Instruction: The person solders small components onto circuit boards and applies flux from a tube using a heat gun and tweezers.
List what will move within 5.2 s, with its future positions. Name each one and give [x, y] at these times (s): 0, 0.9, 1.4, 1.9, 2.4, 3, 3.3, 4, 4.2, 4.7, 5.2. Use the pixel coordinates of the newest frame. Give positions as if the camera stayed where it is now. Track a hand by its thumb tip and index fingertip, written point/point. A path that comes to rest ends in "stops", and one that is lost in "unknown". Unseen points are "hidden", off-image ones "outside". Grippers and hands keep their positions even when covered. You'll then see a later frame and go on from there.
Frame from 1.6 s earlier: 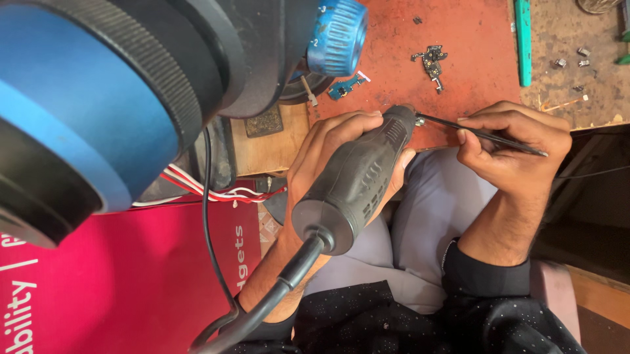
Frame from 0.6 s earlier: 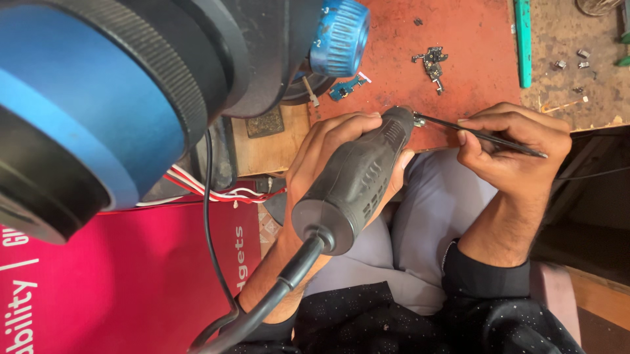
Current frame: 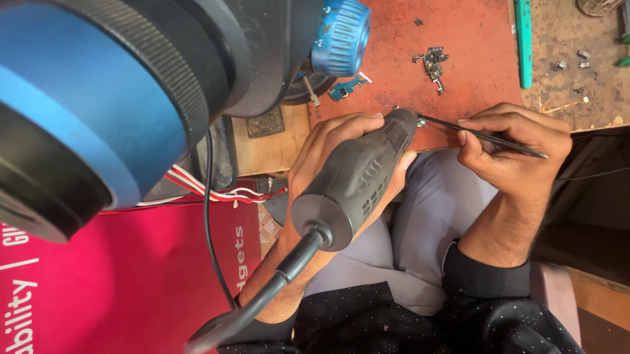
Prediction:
black hot air gun: [355, 177] [355, 178] [354, 178] [329, 200] [327, 210] stops
black tweezers: [482, 136] [482, 136] [483, 136] [485, 135] [483, 136] [484, 135] [483, 135] [485, 133] [486, 129] [485, 131] [495, 126]
left hand: [409, 158]/[377, 120] [409, 156]/[374, 123] [407, 156]/[375, 118] [398, 163]/[363, 134] [374, 201]/[296, 181] [376, 200]/[298, 181] [378, 198]/[305, 179] [383, 196]/[311, 177] [380, 194]/[307, 178] [381, 194]/[305, 177] [381, 199]/[305, 182]
right hand: [461, 127]/[470, 118] [463, 127]/[470, 118] [462, 127]/[470, 117] [463, 127]/[472, 117] [462, 127]/[471, 118] [463, 127]/[474, 118] [461, 127]/[473, 118] [464, 124]/[474, 115] [465, 121]/[478, 114] [464, 123]/[475, 117] [474, 118]/[487, 113]

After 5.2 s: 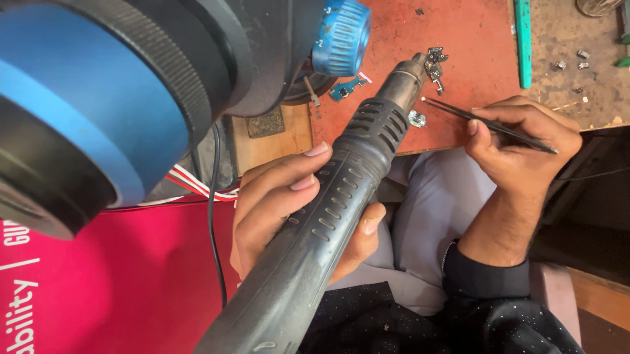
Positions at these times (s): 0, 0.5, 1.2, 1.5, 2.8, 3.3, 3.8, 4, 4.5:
black hot air gun: [329, 208] [328, 211] outside hidden hidden hidden hidden hidden hidden
black tweezers: [490, 125] [522, 98] [551, 100] [563, 79] [556, 115] [554, 115] [559, 112] [555, 111] [574, 110]
left hand: [379, 198]/[302, 180] [373, 198]/[300, 182] outside outside [285, 243]/[285, 247] [284, 246]/[283, 248] [285, 250]/[284, 248] [282, 254]/[280, 251] [184, 312]/[153, 314]
right hand: [470, 117]/[482, 112] [510, 87]/[521, 83] [540, 90]/[554, 86] [555, 72]/[566, 66] [547, 105]/[558, 101] [545, 104]/[556, 100] [551, 101]/[561, 98] [545, 101]/[556, 99] [576, 105]/[579, 92]

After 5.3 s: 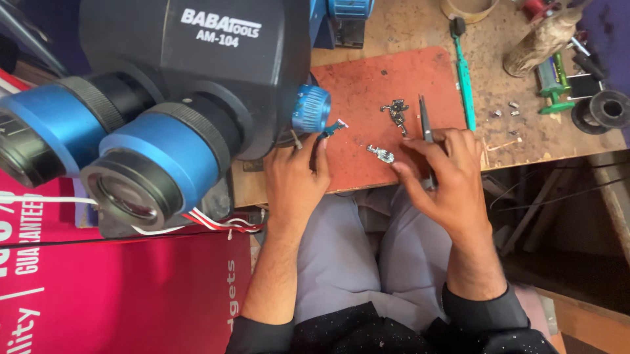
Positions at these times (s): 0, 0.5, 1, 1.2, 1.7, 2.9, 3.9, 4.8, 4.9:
black tweezers: [427, 138] [437, 121] [472, 103] [427, 103] [457, 100] [424, 131] [429, 93] stops
small green and silver circuit board: [381, 153] [381, 153] [381, 153] [381, 153] [381, 153] [381, 153] [365, 161] stops
left hand: [323, 144]/[318, 131] [324, 143]/[315, 132] [322, 139]/[316, 140] [320, 139]/[317, 136] [316, 143]/[313, 144] [325, 143]/[315, 133] [364, 162]/[359, 152] [359, 163]/[353, 153] [359, 163]/[353, 153]
right hand: [400, 166]/[409, 143] [405, 142]/[411, 134] [445, 125]/[445, 118] [404, 122]/[410, 113] [431, 122]/[432, 112] [398, 153]/[406, 148] [533, 152]/[530, 138] [457, 139]/[461, 139] [439, 147]/[442, 145]

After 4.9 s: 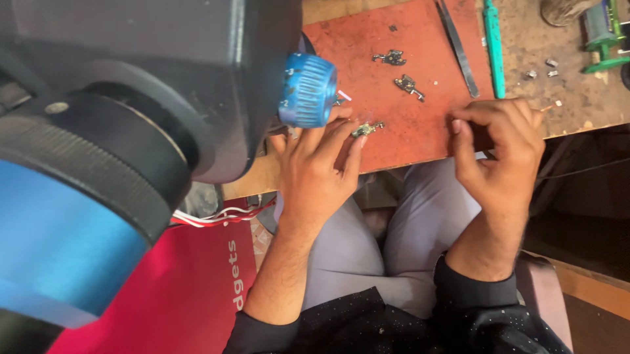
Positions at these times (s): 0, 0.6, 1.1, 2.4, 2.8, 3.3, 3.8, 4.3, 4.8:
small green and silver circuit board: [367, 129] [357, 131] [343, 131] [394, 147] [396, 150] [400, 151] [393, 153] [391, 154] [387, 154]
left hand: [361, 140]/[355, 127] [358, 140]/[351, 129] [349, 138]/[348, 117] [393, 161]/[391, 137] [395, 161]/[390, 136] [397, 161]/[398, 139] [396, 162]/[388, 134] [394, 161]/[389, 147] [395, 161]/[385, 148]
right hand: [463, 121]/[466, 119] [454, 125]/[449, 121] [430, 138]/[434, 131] [415, 149]/[423, 135] [420, 151]/[425, 140] [425, 155]/[426, 144] [424, 154]/[424, 150] [422, 153]/[421, 154] [421, 153]/[420, 155]

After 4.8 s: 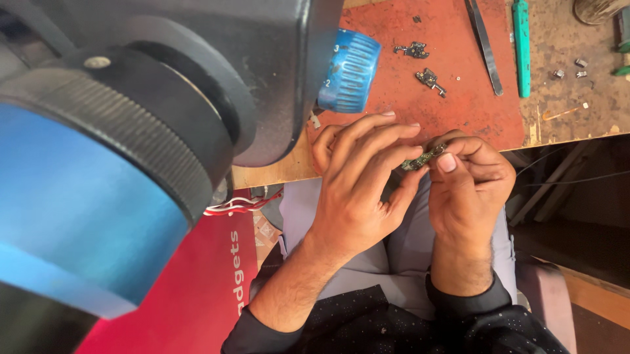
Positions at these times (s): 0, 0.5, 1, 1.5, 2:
small green and silver circuit board: [423, 158] [428, 161] [430, 160] [433, 157] [436, 157]
right hand: [444, 158]/[442, 160] [448, 156]/[449, 154] [450, 156]/[449, 148] stops

